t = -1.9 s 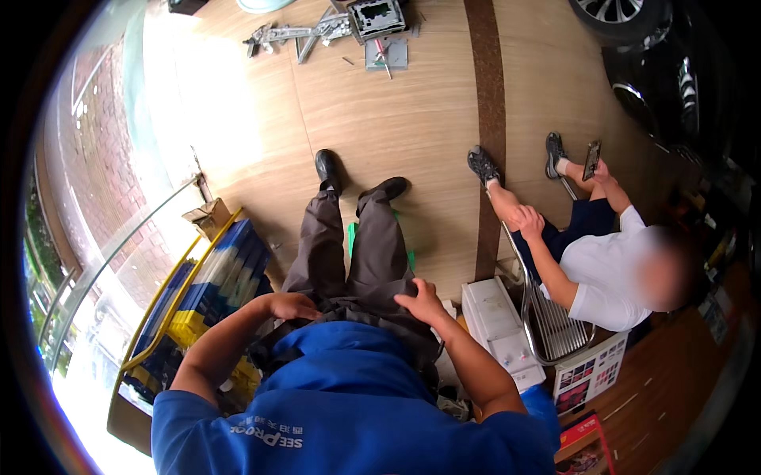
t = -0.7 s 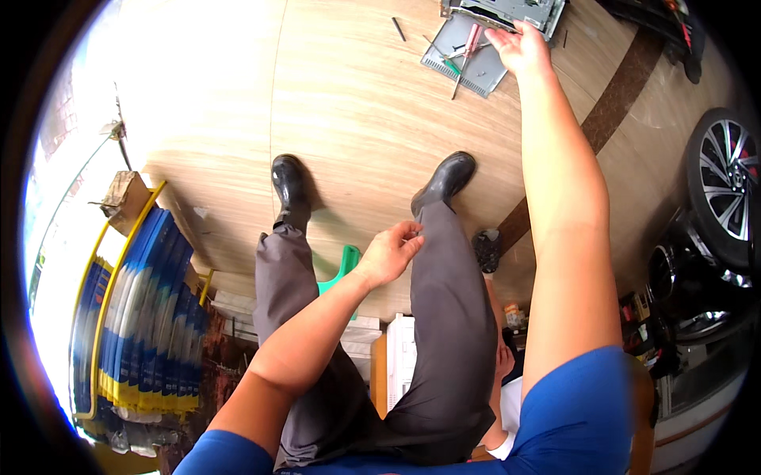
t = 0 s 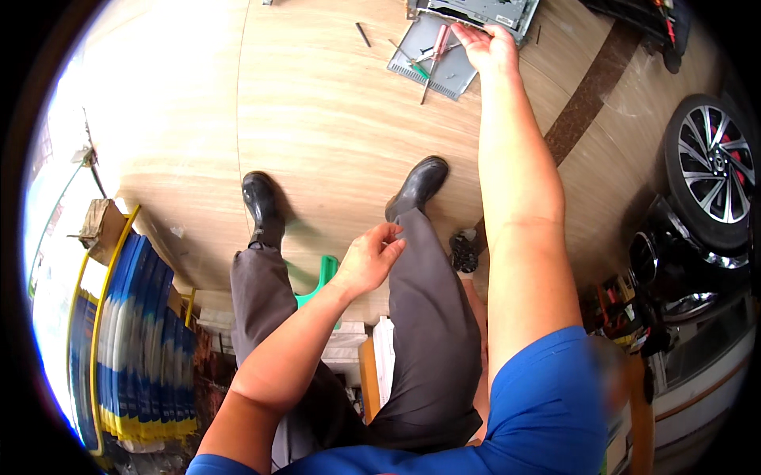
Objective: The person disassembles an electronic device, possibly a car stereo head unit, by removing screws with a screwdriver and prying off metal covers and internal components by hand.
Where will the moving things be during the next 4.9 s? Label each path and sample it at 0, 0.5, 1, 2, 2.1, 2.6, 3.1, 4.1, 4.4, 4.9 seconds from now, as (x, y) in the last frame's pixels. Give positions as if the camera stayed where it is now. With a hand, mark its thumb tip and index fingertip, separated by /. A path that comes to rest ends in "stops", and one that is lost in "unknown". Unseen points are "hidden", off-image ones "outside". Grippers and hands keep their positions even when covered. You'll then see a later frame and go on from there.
car stereo head unit: (478, 12) (492, 12) (488, 115) (289, 166) (285, 170) (295, 169) (297, 165) (306, 164) (320, 189) (306, 288)
gray metal cover plate: (433, 57) (433, 57) (433, 57) (433, 57) (433, 57) (433, 57) (433, 57) (443, 66) (434, 106) (403, 170)
green-handled screwdriver: (415, 67) (415, 67) (415, 67) (415, 67) (415, 67) (446, 50) (447, 7) (420, 88) (408, 125) (372, 186)
red-handled screwdriver: (438, 52) (438, 52) (438, 52) (434, 42) (425, 40) (469, 40) outside hidden hidden hidden
left hand: (401, 243)/(397, 232) (396, 236)/(392, 225) (372, 209)/(340, 169) (284, 194)/(263, 184) (286, 199)/(256, 187) (310, 199)/(279, 181) (314, 195)/(273, 182) (300, 188)/(275, 176) (296, 203)/(281, 187) (270, 290)/(278, 274)
right hand: (485, 23)/(471, 21) (487, 20)/(481, 10) (466, 164)/(464, 153) (427, 51)/(448, 57) (419, 47)/(440, 55) (464, 35)/(473, 43) outside (419, 97)/(428, 90) (417, 133)/(416, 128) (383, 187)/(380, 186)

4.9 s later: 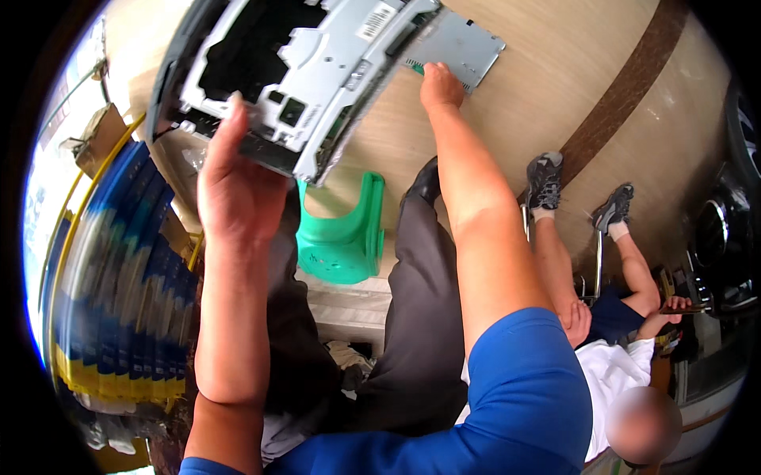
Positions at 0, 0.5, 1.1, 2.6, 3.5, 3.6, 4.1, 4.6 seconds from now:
car stereo head unit: (285, 69) (311, 193) (304, 252) (380, 225) stops
gray metal cover plate: (458, 47) (446, 114) (432, 181) (440, 170) stops
green-handled screwdriver: (417, 69) (427, 116) (409, 171) (420, 357) (351, 382) (342, 359) (368, 359) hidden
green plastic stool: (341, 237) (341, 237) (341, 237) (341, 237) (336, 280) (339, 279) (335, 281) (342, 277)
left hand: (229, 110)/(252, 93) (262, 186)/(280, 176) (260, 242)/(268, 227) (336, 224)/(325, 197) (354, 266)/(345, 248) (359, 275)/(354, 255) (349, 290)/(354, 270) (339, 266)/(351, 259)
right hand: (431, 71)/(428, 73) (438, 120)/(434, 120) (411, 174)/(410, 162) (413, 356)/(420, 356) (363, 374)/(366, 372) (356, 357)/(360, 353) (373, 357)/(373, 350) (360, 367)/(357, 362)

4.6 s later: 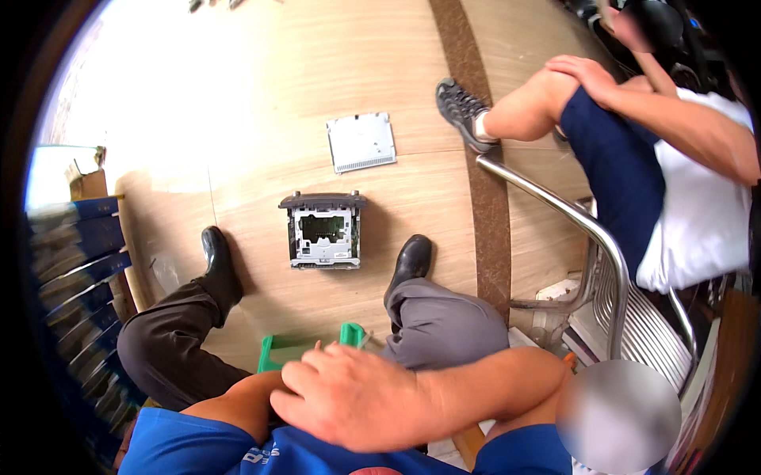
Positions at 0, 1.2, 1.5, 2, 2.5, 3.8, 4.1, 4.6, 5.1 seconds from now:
green-handled screwdriver: hidden (522, 356) (515, 406) (515, 292) (486, 258) (485, 299) (401, 225) (385, 229) (407, 261)
green plastic stool: (312, 344) hidden hidden (335, 347) stops
left hand: (318, 354)/(334, 343) (395, 265)/(420, 267) (393, 252)/(408, 254) (451, 271)/(463, 230) (192, 258)/(190, 253) (68, 185)/(103, 121) (227, 216)/(228, 173) (223, 187)/(225, 149) (246, 201)/(249, 160)
right hand: (309, 410)/(298, 394) (504, 352)/(497, 350) (504, 404)/(497, 404) (511, 294)/(505, 293) (484, 267)/(476, 263) (472, 299)/(472, 292) (363, 238)/(375, 220) (370, 235)/(373, 213) (400, 266)/(398, 248)

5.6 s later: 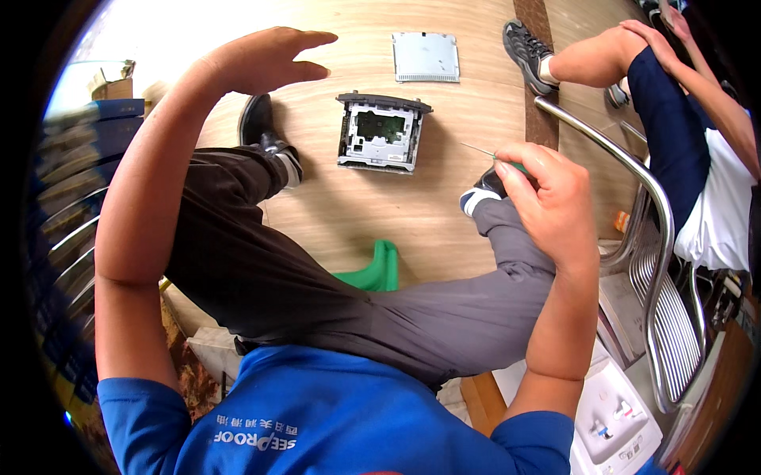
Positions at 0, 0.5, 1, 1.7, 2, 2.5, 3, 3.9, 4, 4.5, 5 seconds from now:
gray metal cover plate: (426, 57) (426, 57) (426, 57) (426, 57) (416, 55) (466, 96) (467, 110) (501, 114) stops
green-handled screwdriver: (509, 164) (508, 147) hidden hidden hidden hidden hidden hidden hidden (505, 103) (498, 104)
left hand: (317, 69)/(331, 34) (328, 68)/(337, 31) (334, 65)/(348, 28) (338, 70)/(358, 33) (316, 85)/(335, 46) (347, 81)/(370, 42) (359, 76)/(366, 40) (324, 18)/outside (350, 12)/outside (435, 75)/(437, 47) (396, 117)/(404, 88)
right hand: (508, 169)/(507, 155) (500, 148)/(501, 139) (432, 118)/(435, 129) (455, 104)/(455, 104) (398, 88)/(404, 80) (459, 126)/(463, 121) (443, 131)/(450, 137) (438, 43)/(458, 20) (364, 55)/(347, 28) (477, 92)/(484, 63) (465, 111)/(470, 105)

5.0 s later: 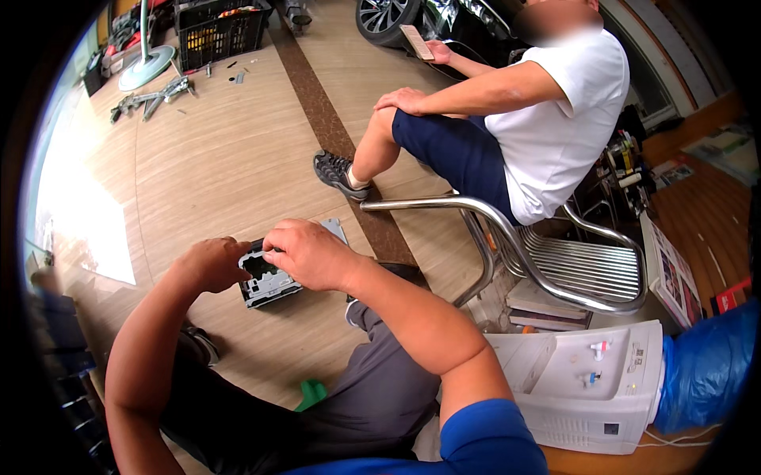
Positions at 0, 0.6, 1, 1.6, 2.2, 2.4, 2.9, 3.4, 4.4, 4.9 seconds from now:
green-handled screwdriver: (286, 242) (278, 248) (278, 233) (266, 243) (254, 253) (284, 231) (410, 166) (266, 276) (296, 268) (306, 266)
left hand: (246, 278)/(244, 256) (272, 269)/(272, 262) (262, 253)/(255, 252) (242, 286)/(239, 269) (258, 288)/(254, 271) (260, 291)/(253, 273) (261, 289)/(254, 273) (259, 294)/(255, 274) (247, 295)/(240, 277) (236, 284)/(230, 271)
right hand: (270, 257)/(273, 251) (265, 266)/(259, 239) (277, 242)/(277, 230) (266, 249)/(270, 244) (271, 261)/(268, 250) (288, 240)/(285, 227) (400, 164)/(401, 159) (286, 283)/(282, 277) (324, 287)/(320, 285) (307, 265)/(306, 262)

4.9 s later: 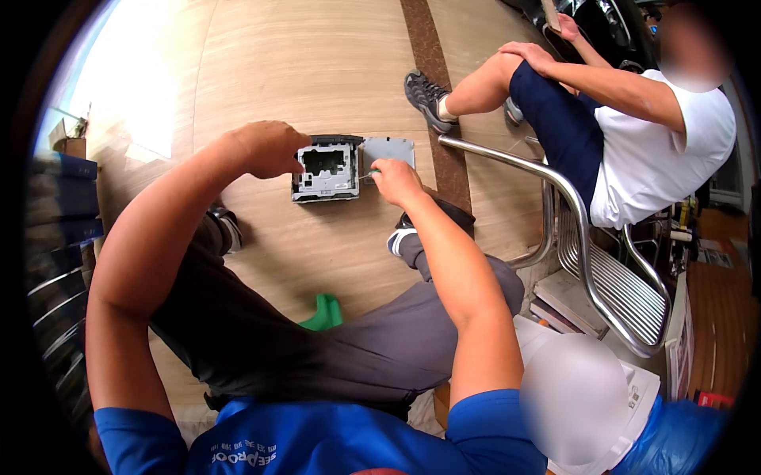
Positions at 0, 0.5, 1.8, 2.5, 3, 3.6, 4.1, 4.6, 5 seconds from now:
green-handled screwdriver: (373, 175) (363, 178) (368, 186) (365, 184) hidden hidden (367, 190) (365, 194) hidden
left hand: (299, 169)/(296, 153) (314, 162)/(312, 147) (304, 162)/(310, 137) (303, 163)/(303, 144) (306, 176)/(309, 150) (309, 176)/(304, 158) (311, 177)/(306, 159) (308, 182)/(304, 164) (290, 170)/(303, 144)
right hand: (375, 174)/(375, 171) (372, 173)/(372, 173) (374, 187)/(374, 183) (371, 185)/(374, 185) (368, 191)/(371, 192) (368, 190)/(374, 190) (370, 189)/(375, 191) (369, 194)/(373, 197) (370, 187)/(366, 186)

